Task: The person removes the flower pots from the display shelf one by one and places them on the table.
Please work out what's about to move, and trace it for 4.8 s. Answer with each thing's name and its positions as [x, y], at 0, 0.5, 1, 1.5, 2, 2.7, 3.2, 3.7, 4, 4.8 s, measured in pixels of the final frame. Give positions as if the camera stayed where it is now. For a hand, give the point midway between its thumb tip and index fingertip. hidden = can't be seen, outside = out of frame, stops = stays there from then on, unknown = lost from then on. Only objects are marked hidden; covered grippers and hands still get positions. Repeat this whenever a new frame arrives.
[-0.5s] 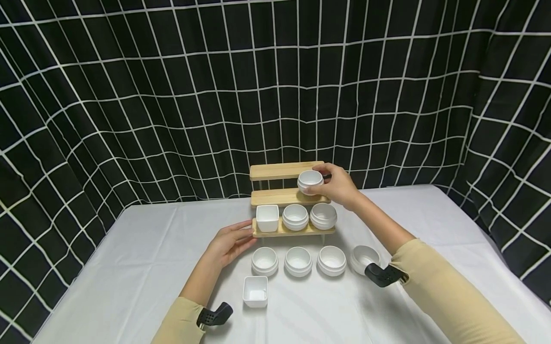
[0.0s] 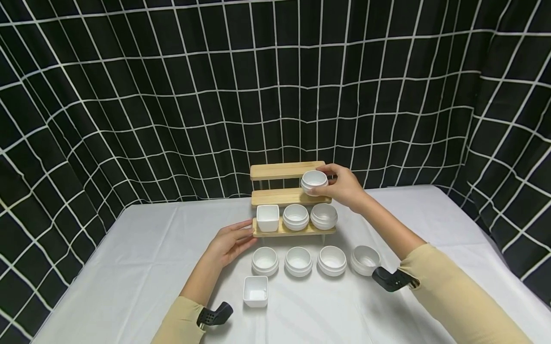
round white ceramic flower pot: [314, 183] [318, 185] [318, 192] [319, 198] [316, 201] [310, 209] [306, 221] [303, 230] [302, 235] [297, 255]
right hand: [321, 179] [324, 182] [326, 188] [325, 193] [324, 197] [319, 203] [315, 214] [313, 223] [312, 227] [307, 246]

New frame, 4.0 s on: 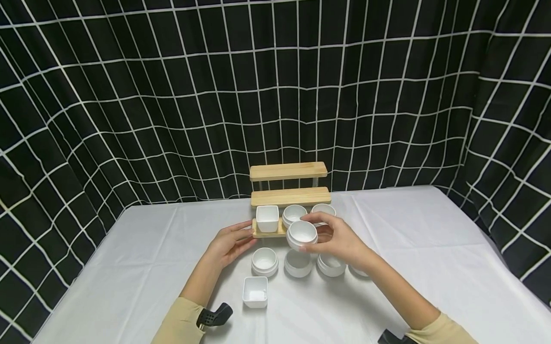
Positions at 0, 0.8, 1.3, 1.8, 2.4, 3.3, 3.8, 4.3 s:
round white ceramic flower pot: [301, 235] [297, 255] [293, 268] [291, 274] [291, 285] [291, 293] stops
right hand: [311, 228] [306, 246] [303, 258] [301, 265] [302, 275] [301, 282] stops

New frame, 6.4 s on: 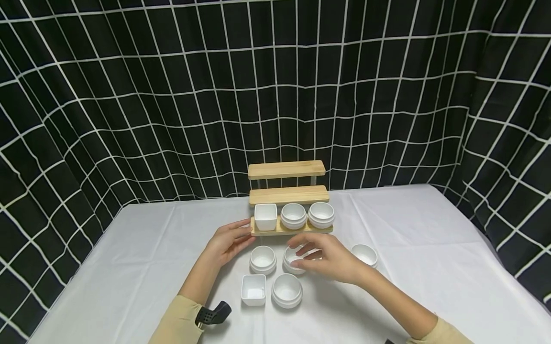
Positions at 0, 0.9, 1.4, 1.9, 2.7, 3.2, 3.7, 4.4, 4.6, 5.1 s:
right hand: [301, 248] [294, 222] [290, 210] [282, 203] [277, 207] [276, 209] [275, 213] [273, 209] [273, 207] [278, 203]

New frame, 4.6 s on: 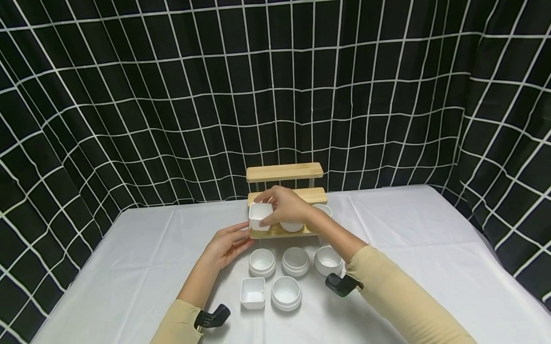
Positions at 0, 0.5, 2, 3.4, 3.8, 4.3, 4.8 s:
square white ceramic flower pot: [261, 216] [266, 212] [285, 224] [312, 259] [317, 265] [318, 274] [320, 277]
right hand: [272, 210] [277, 206] [293, 216] [317, 248] [321, 255] [321, 263] [324, 266]

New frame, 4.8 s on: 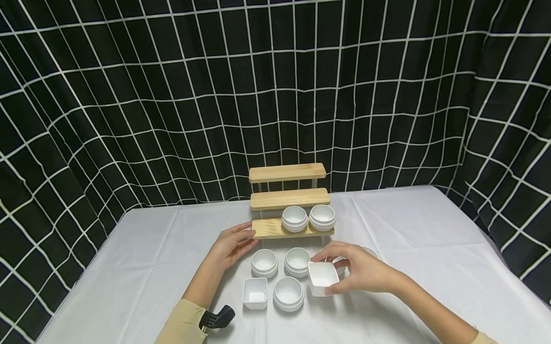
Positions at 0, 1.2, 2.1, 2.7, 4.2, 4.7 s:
square white ceramic flower pot: [323, 278] [321, 287] stops
right hand: [326, 267] [326, 276] [328, 279] [329, 278] [337, 260] [333, 250]

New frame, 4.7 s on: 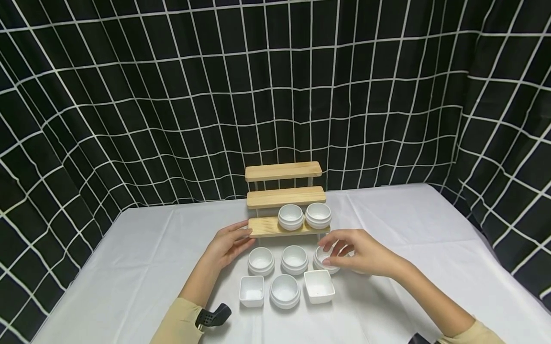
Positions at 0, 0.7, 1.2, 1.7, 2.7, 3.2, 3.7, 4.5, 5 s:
round white ceramic flower pot: [291, 217] [291, 217] [291, 217] [291, 217] [285, 220] stops
right hand: [329, 248] [320, 227] [313, 209] [303, 204] [295, 211] [291, 215] [283, 217] [284, 215] [288, 213]

